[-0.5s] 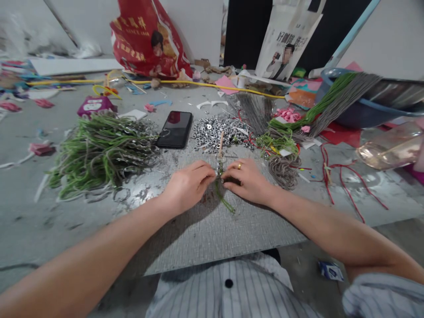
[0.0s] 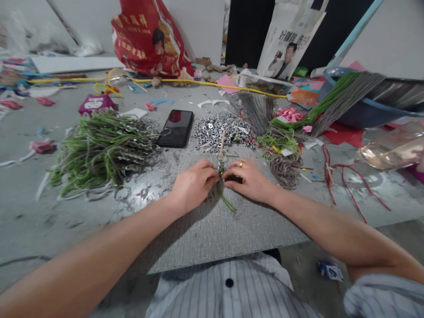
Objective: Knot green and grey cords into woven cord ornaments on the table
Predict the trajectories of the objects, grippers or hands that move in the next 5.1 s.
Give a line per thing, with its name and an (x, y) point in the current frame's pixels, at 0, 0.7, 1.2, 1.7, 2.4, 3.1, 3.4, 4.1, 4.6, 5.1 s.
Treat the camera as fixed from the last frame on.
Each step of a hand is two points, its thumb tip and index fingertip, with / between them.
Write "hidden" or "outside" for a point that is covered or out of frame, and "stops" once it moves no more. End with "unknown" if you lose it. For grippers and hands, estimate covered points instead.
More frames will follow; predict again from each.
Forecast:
left hand: (214, 176)/(216, 180) (212, 177)/(215, 182) (213, 181)/(215, 184) (212, 181)/(213, 183) (216, 179)/(217, 182) (220, 183)/(219, 180) (219, 183)/(220, 180) (208, 180)/(210, 180) (214, 181)/(215, 181) (208, 178)/(211, 180)
right hand: (224, 184)/(222, 180) (226, 180)/(226, 183) (225, 181)/(224, 183) (225, 181)/(224, 182) (224, 180)/(225, 183) (232, 178)/(233, 182) (237, 173)/(239, 177) (232, 178)/(231, 180) (226, 182)/(225, 182) (223, 184)/(221, 181)

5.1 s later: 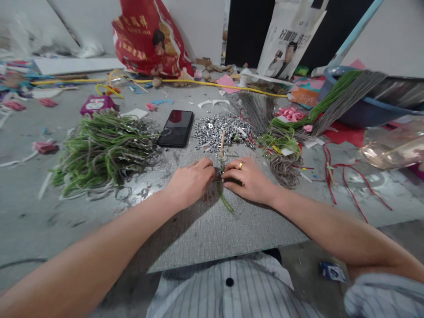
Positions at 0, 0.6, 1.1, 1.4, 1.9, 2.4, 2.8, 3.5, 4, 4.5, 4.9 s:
left hand: (208, 177)/(211, 180) (199, 175)/(204, 175) (204, 175)/(206, 177) (206, 175)/(209, 177) (196, 173)/(201, 173) (193, 173)/(199, 174) (218, 180)/(223, 176) (219, 177)/(222, 183) (216, 178)/(217, 183) (215, 181)/(216, 184) (217, 181)/(217, 184)
right hand: (223, 184)/(221, 181) (224, 183)/(217, 177) (221, 181)/(215, 180) (222, 180)/(220, 182) (227, 177)/(227, 180) (231, 172)/(233, 177) (226, 176)/(229, 180) (223, 182)/(224, 178) (223, 181)/(222, 179) (222, 181)/(222, 179) (225, 179)/(220, 178)

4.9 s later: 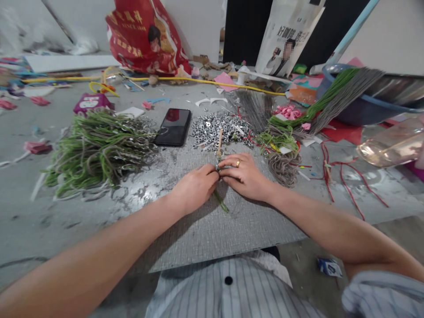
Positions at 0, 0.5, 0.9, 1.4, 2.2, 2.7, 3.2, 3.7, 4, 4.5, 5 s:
left hand: (215, 180)/(215, 183) (214, 180)/(214, 184) (215, 181)/(218, 181) (218, 180)/(218, 181) (204, 175)/(207, 171) (203, 174)/(202, 177) (189, 175)/(186, 181) (201, 177)/(211, 169) (208, 181)/(216, 177) (207, 183)/(218, 179) (221, 183)/(220, 179)
right hand: (223, 178)/(217, 177) (222, 179)/(223, 181) (224, 178)/(223, 181) (228, 176)/(228, 178) (232, 177)/(227, 174) (231, 173)/(231, 177) (243, 169)/(243, 173) (236, 170)/(226, 168) (228, 179)/(220, 177) (227, 184)/(221, 179) (237, 184)/(227, 188)

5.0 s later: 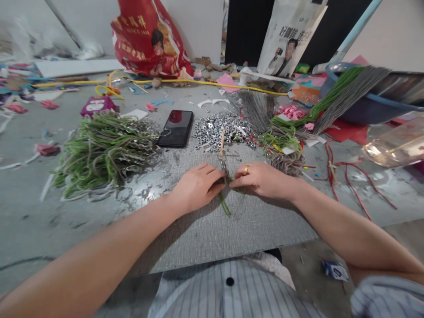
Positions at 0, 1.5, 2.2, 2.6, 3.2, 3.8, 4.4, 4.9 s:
left hand: (223, 184)/(223, 180) (222, 185)/(221, 183) (223, 182)/(220, 182) (222, 183)/(220, 182) (222, 181)/(220, 182) (222, 181)/(220, 181) (221, 186)/(232, 186) (219, 194)/(231, 194)
right hand: (240, 184)/(230, 189) (229, 177)/(222, 179) (228, 177)/(226, 181) (228, 177)/(227, 182) (228, 181)/(228, 184) (228, 180)/(228, 181) (230, 192)/(228, 175) (232, 168)/(233, 172)

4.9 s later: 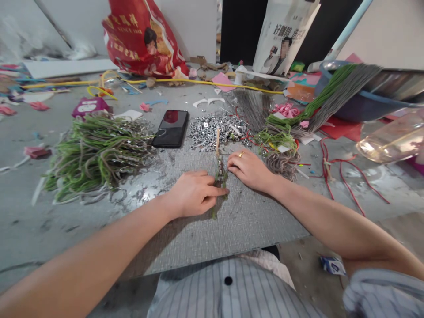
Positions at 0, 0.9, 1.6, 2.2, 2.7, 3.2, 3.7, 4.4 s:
left hand: (215, 193)/(227, 193) (206, 186)/(211, 187) (210, 182)/(216, 184) (218, 179)/(218, 181) (215, 176)/(217, 182) (213, 181)/(215, 183) (216, 187)/(219, 185) (215, 178)/(215, 184)
right hand: (228, 167)/(229, 171) (223, 192)/(220, 194) (215, 208)/(217, 209) (224, 171)/(224, 173) (220, 185)/(220, 182) (222, 190)/(221, 187) (223, 189)/(223, 187) (224, 181)/(223, 179)

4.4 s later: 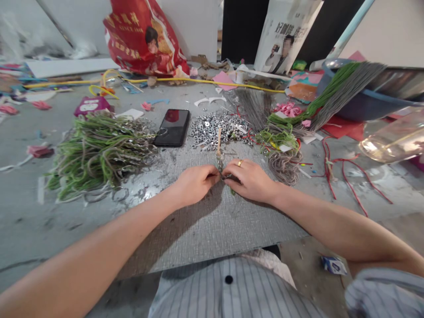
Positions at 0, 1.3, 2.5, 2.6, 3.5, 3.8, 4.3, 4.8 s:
left hand: (217, 177)/(216, 183) (217, 174)/(215, 181) (212, 179)/(213, 178) (215, 179)/(215, 179) (216, 187)/(218, 185) (214, 180)/(215, 184) (215, 175)/(214, 184) (215, 177)/(216, 182)

